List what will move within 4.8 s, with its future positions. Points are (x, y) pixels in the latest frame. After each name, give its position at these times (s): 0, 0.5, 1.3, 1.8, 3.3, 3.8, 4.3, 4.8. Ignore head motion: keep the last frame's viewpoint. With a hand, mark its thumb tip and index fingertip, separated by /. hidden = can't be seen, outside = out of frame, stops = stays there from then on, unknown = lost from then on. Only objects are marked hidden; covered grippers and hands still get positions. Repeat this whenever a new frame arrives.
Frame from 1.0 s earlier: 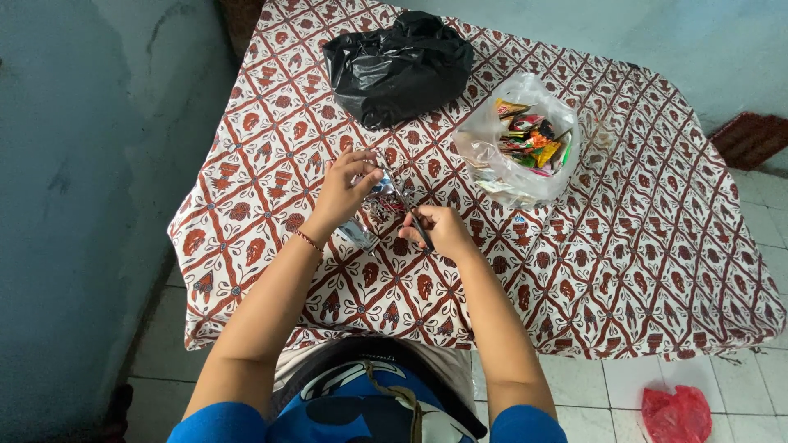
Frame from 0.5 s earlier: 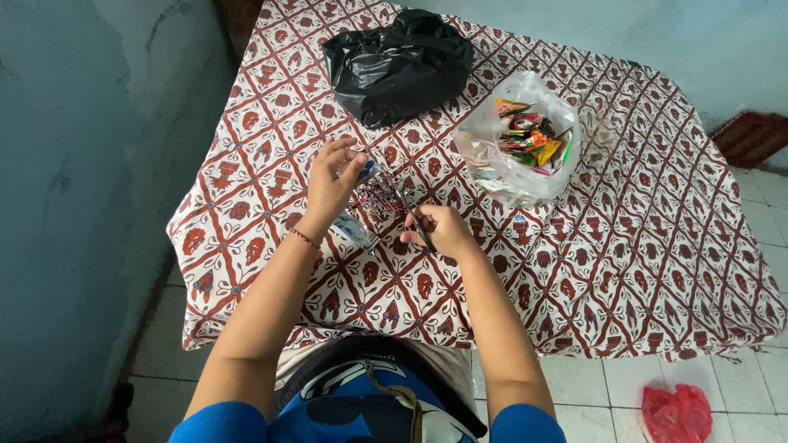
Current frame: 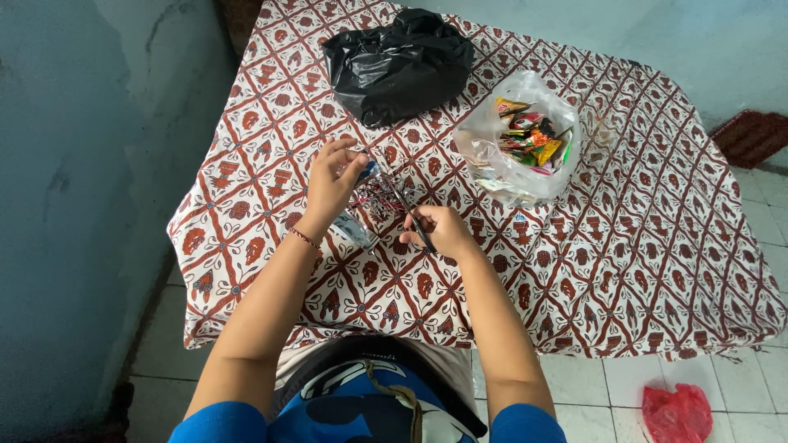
silver and blue foil wrapper piece: (367, 171) (371, 174) (373, 179) (377, 181) (372, 176) (370, 176) (380, 171) (382, 175)
left hand: (366, 157)/(364, 165) (372, 160)/(369, 167) (376, 164)/(373, 170) (381, 168)/(376, 175) (374, 164)/(372, 168) (375, 161)/(372, 168) (377, 164)/(375, 170) (380, 169)/(377, 174)

